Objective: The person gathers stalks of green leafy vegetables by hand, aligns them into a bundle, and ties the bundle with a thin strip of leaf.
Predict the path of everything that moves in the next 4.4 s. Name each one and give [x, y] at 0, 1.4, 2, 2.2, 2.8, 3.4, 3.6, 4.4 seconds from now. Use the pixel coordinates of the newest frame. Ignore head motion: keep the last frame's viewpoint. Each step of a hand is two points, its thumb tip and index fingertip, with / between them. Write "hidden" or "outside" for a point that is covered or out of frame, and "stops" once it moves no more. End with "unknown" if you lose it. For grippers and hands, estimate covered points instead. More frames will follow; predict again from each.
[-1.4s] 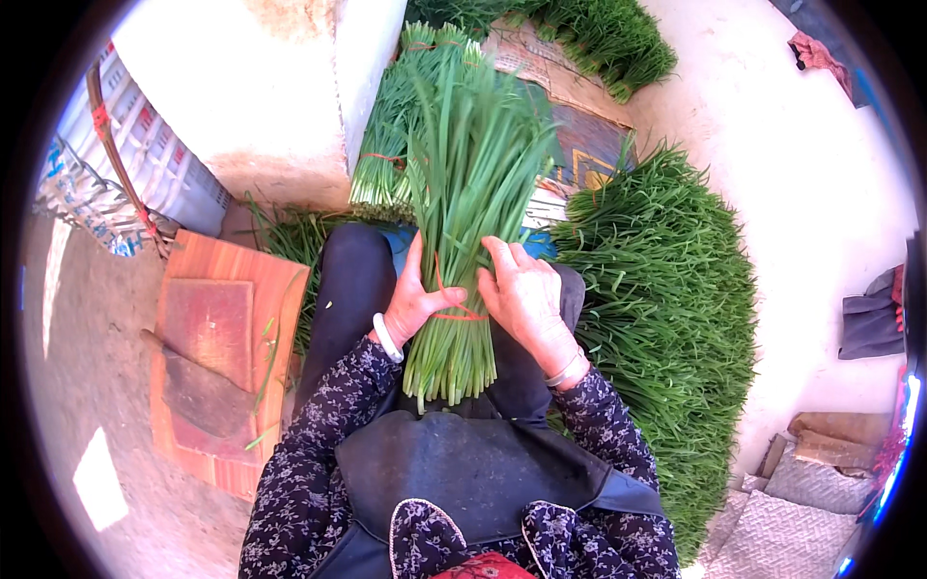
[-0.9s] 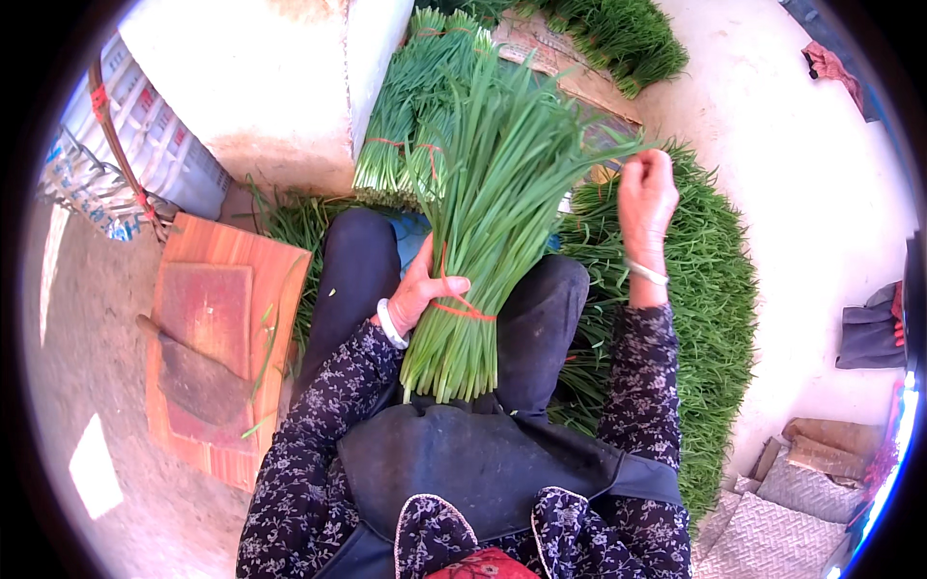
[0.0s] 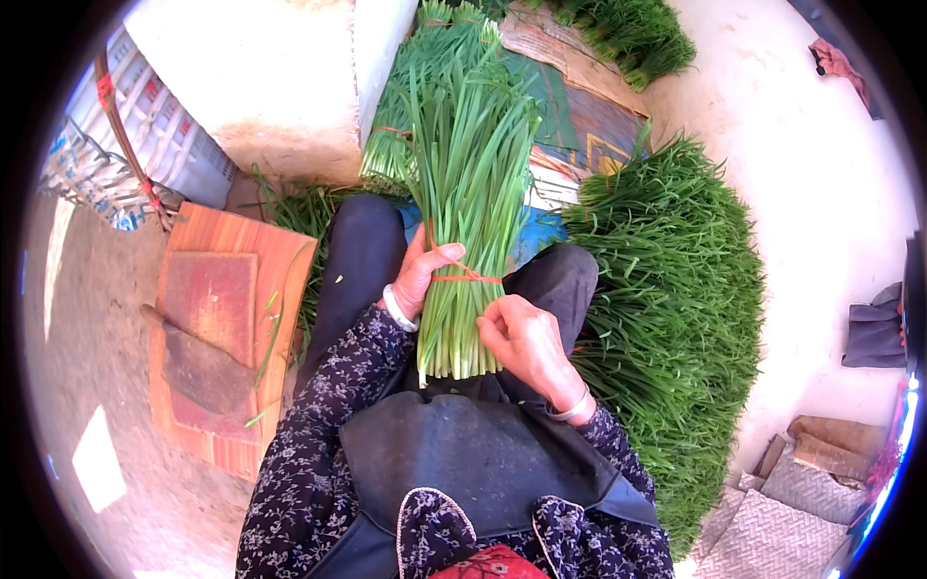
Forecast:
bundle of green chives with red tie: [466, 217] [445, 208] [460, 207] [477, 209] [487, 242] stops
left hand: [460, 246]/[472, 210] [447, 223]/[443, 203] [467, 234]/[439, 187] [460, 242]/[414, 183] [497, 290]/[494, 257] [505, 292]/[494, 259] [504, 297]/[497, 259] [494, 297]/[497, 260]
right hand: [483, 323]/[496, 323] [465, 327]/[478, 310] [463, 329]/[505, 256] [492, 313]/[518, 253] [490, 336]/[528, 269] [515, 339]/[523, 346] [518, 345]/[522, 349] [502, 349]/[505, 358]

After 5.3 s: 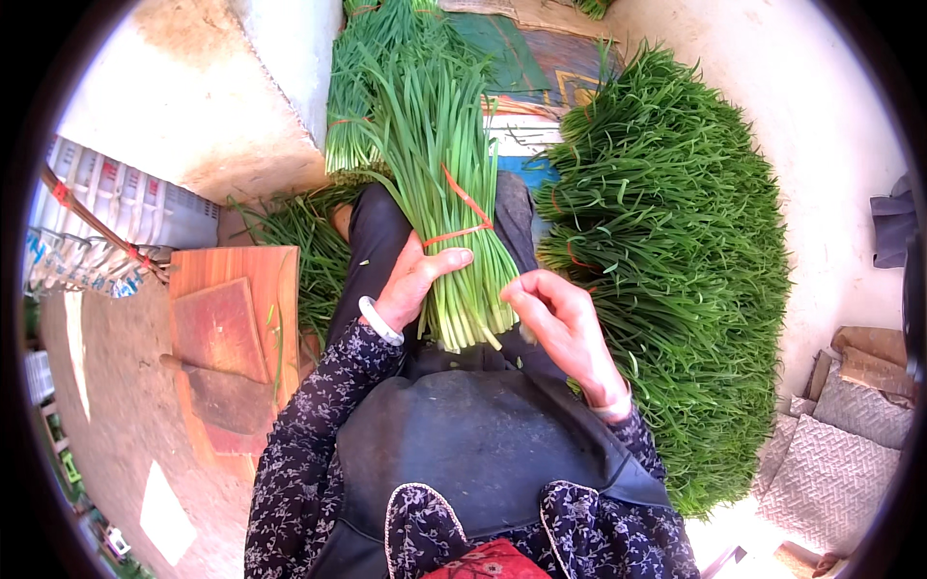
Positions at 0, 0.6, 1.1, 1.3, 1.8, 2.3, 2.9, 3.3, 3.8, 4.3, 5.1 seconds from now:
single long chive leaf: hidden hidden [580, 319] [685, 280] [519, 225] [512, 227] [514, 244] [523, 234] hidden hidden hidden
single long chive leaf: hidden hidden hidden hidden hidden hidden hidden hidden [500, 323] [752, 8] hidden
right hand: [509, 313]/[503, 305] [488, 293]/[495, 298] [660, 427]/[659, 432] [815, 415]/[807, 432] [488, 306]/[494, 295] [490, 305]/[499, 303] [531, 340]/[536, 339] [502, 329]/[500, 295] [532, 382]/[543, 375] [806, 253]/[770, 184] [481, 290]/[497, 287]

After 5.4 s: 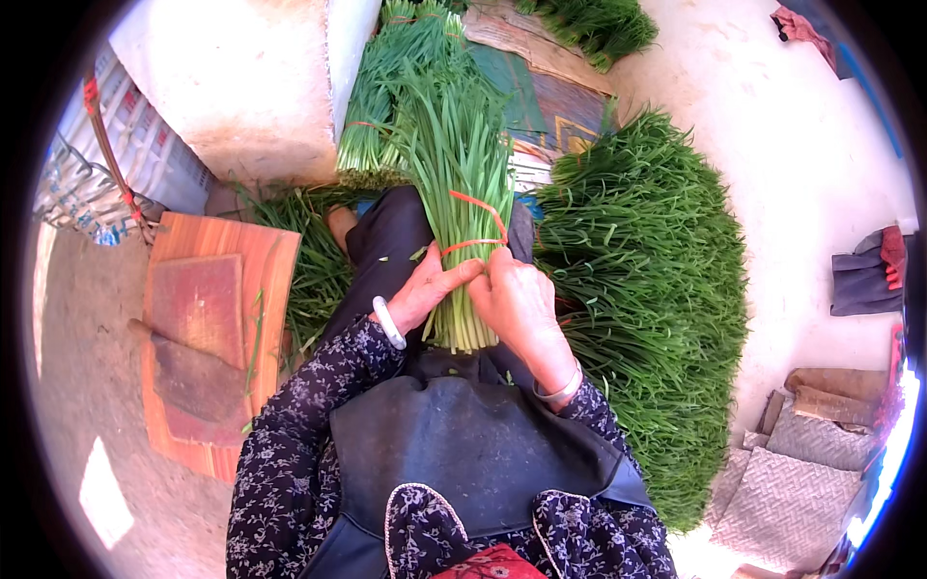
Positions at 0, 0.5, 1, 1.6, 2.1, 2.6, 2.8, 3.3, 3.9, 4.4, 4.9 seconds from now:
bundle of green chives with red tie: [463, 206] [462, 207] [462, 201] [465, 207] [464, 208] [458, 213] [465, 206] [496, 189] [462, 195] [485, 209] [521, 218]
left hand: [477, 262]/[474, 230] [477, 263]/[474, 235] [482, 265]/[469, 231] [476, 280]/[468, 236] [472, 279]/[463, 241] [462, 274]/[463, 243] [442, 259]/[472, 249] [417, 244]/[452, 230] [455, 235]/[442, 185] [499, 251]/[461, 181] [524, 259]/[489, 183]
right hand: [482, 278]/[498, 277] [477, 317]/[497, 314] [471, 237]/[487, 231] [441, 382]/[443, 373] [470, 261]/[477, 250] [502, 316]/[506, 319] [518, 268]/[525, 247] [515, 221]/[492, 197] [468, 246]/[490, 198] [596, 200]/[609, 185] [572, 133]/[569, 126]

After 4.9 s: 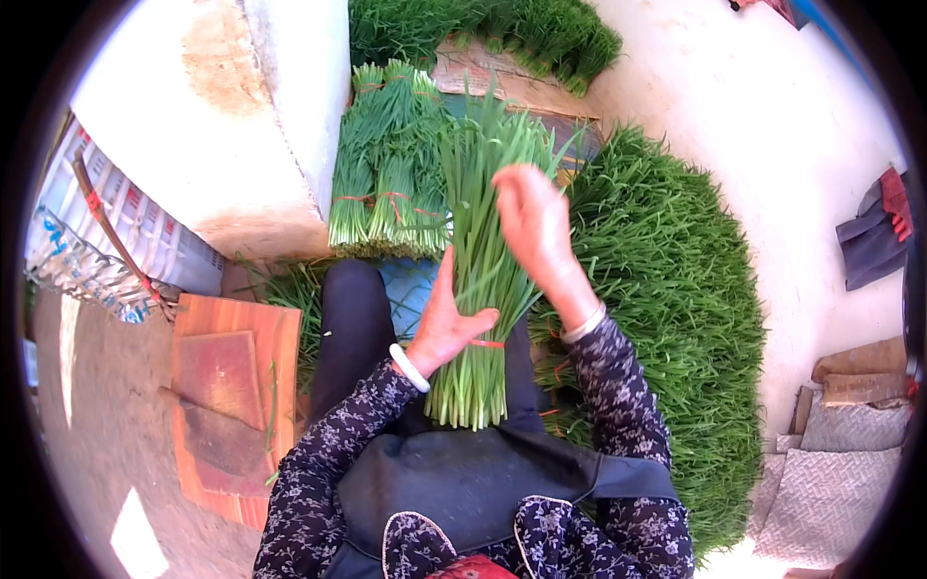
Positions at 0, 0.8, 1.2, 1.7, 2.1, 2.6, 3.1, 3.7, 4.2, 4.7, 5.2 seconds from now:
bundle of green chives with red tie: [482, 275] [429, 249] [416, 209] [455, 252] [494, 273] [491, 280] [502, 295] [500, 304] [510, 315] stops
left hand: [490, 314]/[448, 246] [390, 275]/[423, 262] [423, 269]/[413, 224] [444, 330]/[436, 275] [456, 351]/[445, 272] [463, 329]/[466, 271] [468, 340]/[463, 291] [468, 336]/[465, 288] [461, 338]/[462, 286] stops
right hand: [501, 187]/[496, 181] [443, 301]/[439, 278] [414, 303]/[458, 236] [458, 316]/[449, 300] [488, 352]/[472, 325] [523, 314]/[510, 296] [538, 352]/[531, 342] [530, 335]/[529, 316] [619, 342]/[609, 347] [581, 291]/[572, 285] [577, 284]/[565, 296]

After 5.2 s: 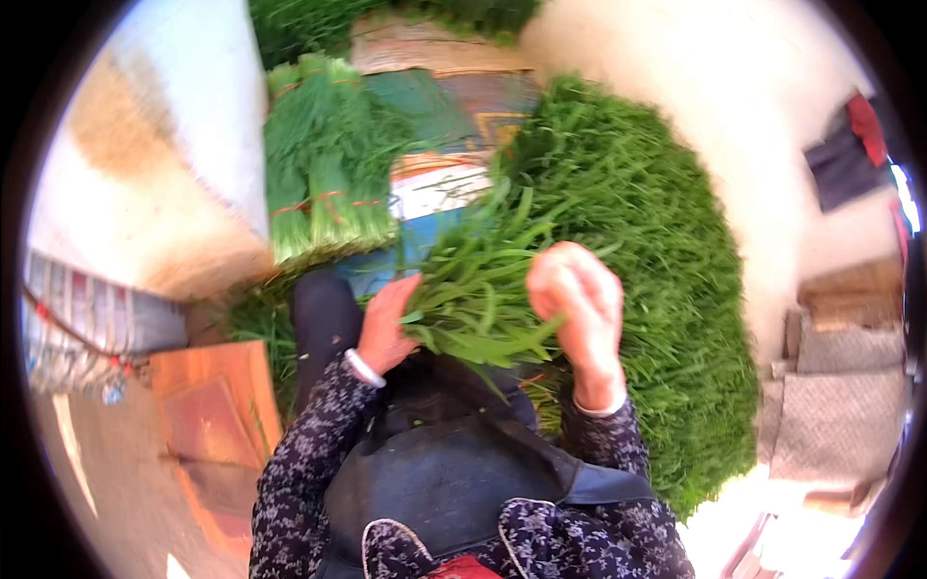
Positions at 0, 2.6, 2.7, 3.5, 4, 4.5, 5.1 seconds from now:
bundle of green chives with red tie: [475, 292] [577, 318] [574, 314] hidden hidden hidden hidden
bundle of green chives with red tie: [348, 177] [348, 177] [348, 177] [348, 177] [335, 160] [328, 179] [304, 179]
left hand: [430, 325]/[423, 277] [554, 301]/[559, 284] [551, 303]/[556, 277] [282, 196]/[281, 191] [278, 187]/[279, 183] [273, 186]/[282, 188] [357, 257]/[331, 219]
right hand: [537, 270]/[525, 283] [529, 331]/[534, 323] [529, 332]/[536, 322] [455, 242]/[457, 240] [319, 215]/[354, 190] [377, 225]/[368, 225] [384, 305]/[395, 232]

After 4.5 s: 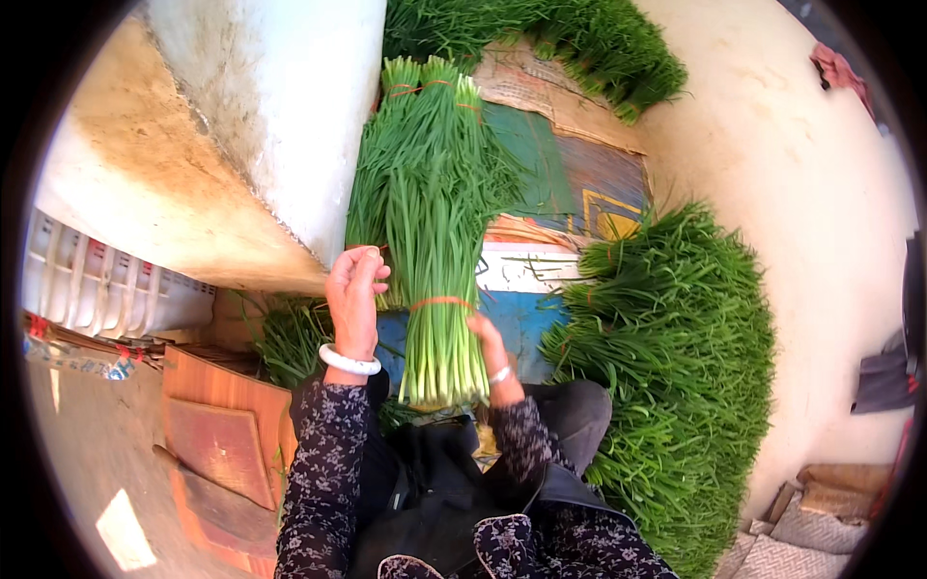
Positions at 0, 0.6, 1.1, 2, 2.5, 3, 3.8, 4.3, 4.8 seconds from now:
bundle of green chives with red tie: [440, 261] [479, 394] [497, 419] [499, 437] [506, 489] [523, 532] [514, 477] [584, 469] [550, 460]
left hand: [375, 251]/[382, 251] [472, 409]/[444, 337] [470, 422]/[466, 385] [483, 411]/[442, 351] [445, 424]/[477, 383] [470, 443]/[493, 396] [454, 441]/[485, 396] [506, 427]/[484, 349] [485, 417]/[492, 389]
right hand: [470, 318]/[456, 306] [472, 442]/[509, 375] [489, 406]/[496, 374] [455, 434]/[496, 378] [548, 422]/[524, 384] [521, 437]/[530, 433] [567, 433]/[584, 380] [522, 412]/[542, 378] [540, 416]/[548, 391]

